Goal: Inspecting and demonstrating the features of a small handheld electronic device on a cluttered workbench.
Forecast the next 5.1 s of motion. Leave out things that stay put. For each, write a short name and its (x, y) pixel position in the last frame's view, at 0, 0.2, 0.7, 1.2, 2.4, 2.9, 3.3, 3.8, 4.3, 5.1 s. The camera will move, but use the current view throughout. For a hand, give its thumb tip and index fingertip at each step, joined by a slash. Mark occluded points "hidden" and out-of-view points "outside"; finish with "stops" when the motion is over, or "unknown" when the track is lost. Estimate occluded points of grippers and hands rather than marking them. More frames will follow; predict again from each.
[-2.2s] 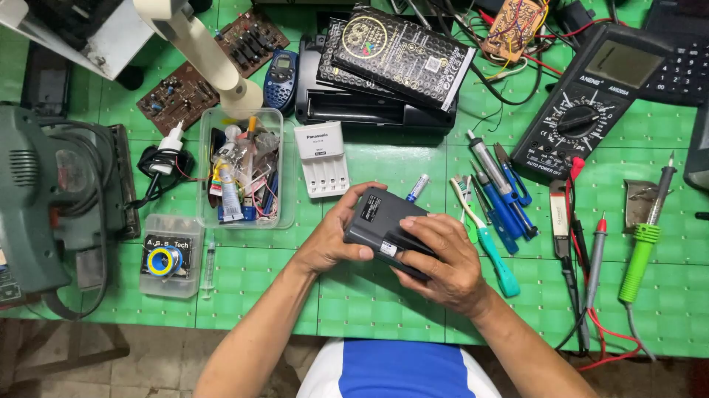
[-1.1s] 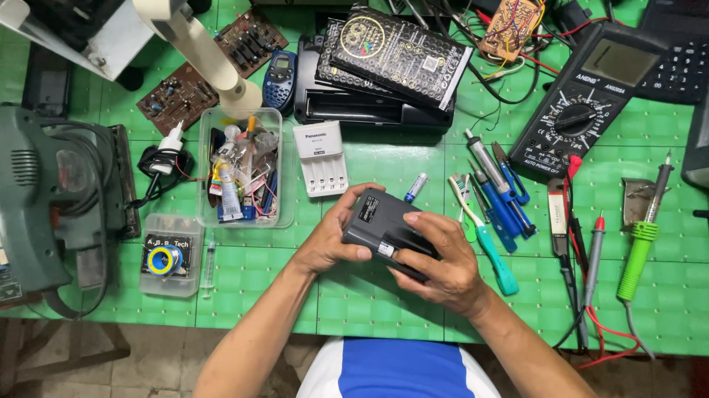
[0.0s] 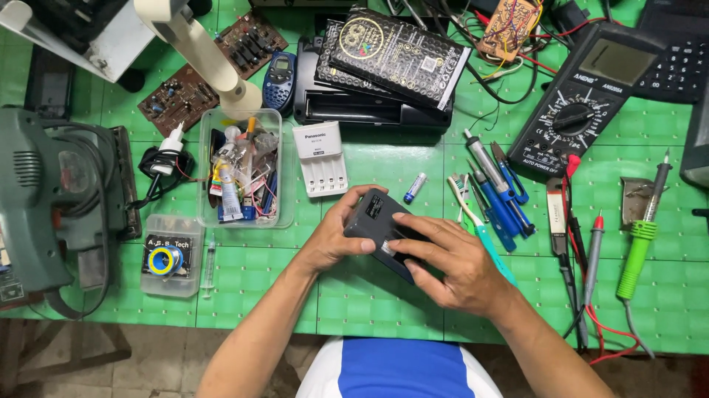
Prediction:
dark gray handheld device: (384, 230) (383, 230) (382, 229) (375, 223) (367, 209) (365, 209) (375, 226) (377, 229) (375, 223) (372, 216)
left hand: (373, 251)/(381, 191) (378, 247)/(380, 187) (399, 248)/(384, 194) (406, 267)/(368, 177) (373, 261)/(359, 165) (386, 267)/(353, 168) (402, 275)/(369, 184) (405, 271)/(373, 188) (401, 273)/(367, 177) (327, 181)/(369, 159)
right hand: (408, 260)/(396, 246) (401, 254)/(391, 243) (396, 253)/(396, 245) (416, 258)/(412, 248) (382, 251)/(386, 236) (403, 236)/(394, 240) (392, 235)/(392, 245) (392, 238)/(388, 247) (398, 244)/(388, 249) (480, 209)/(486, 200)

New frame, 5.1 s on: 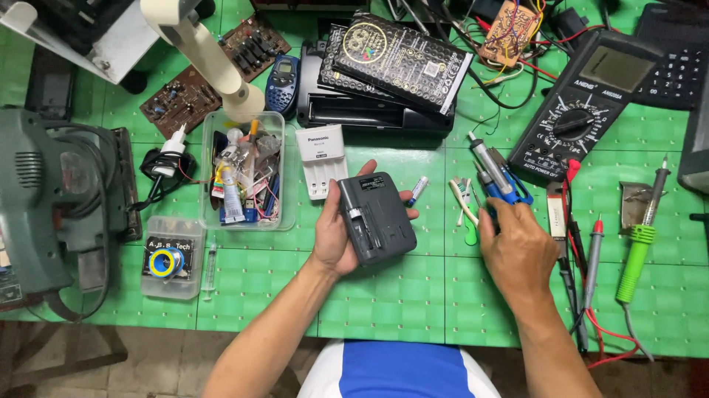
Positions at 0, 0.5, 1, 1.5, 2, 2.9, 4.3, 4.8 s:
thin metal pick tool: (479, 202) (480, 201) (486, 209) (438, 230) (372, 260) (368, 260) (363, 249) (363, 247)
left hand: (332, 182)/(373, 161) (334, 182)/(384, 166) (338, 182)/(388, 166) (333, 186)/(380, 162) stops
right hand: (483, 211)/(488, 202) (482, 213)/(491, 209) (480, 224)/(492, 215) (500, 226)/(503, 222) (387, 292)/(380, 264) (378, 286)/(376, 261) (377, 273)/(366, 253) (378, 273)/(367, 251)

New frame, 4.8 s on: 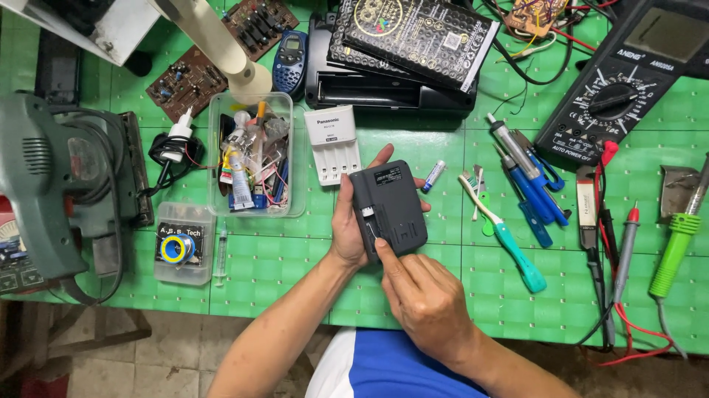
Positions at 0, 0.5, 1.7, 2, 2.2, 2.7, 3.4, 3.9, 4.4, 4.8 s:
thin metal pick tool: (374, 237) (375, 235) (372, 234) (386, 247) (426, 238) (507, 218) stops
screwdriver with flat blue handle: (533, 221) (533, 221) (533, 221) (533, 221) (533, 221) (532, 214) (527, 248) (387, 244) (382, 246) (381, 245)
right hand: (390, 263)/(378, 240) (395, 263)/(381, 239) (396, 260)/(379, 240) (412, 278)/(397, 253) (484, 253)/(484, 236) (534, 221)/(539, 216) (530, 268)/(527, 232) (405, 279)/(391, 246) (400, 284)/(385, 251) (398, 284)/(383, 249)

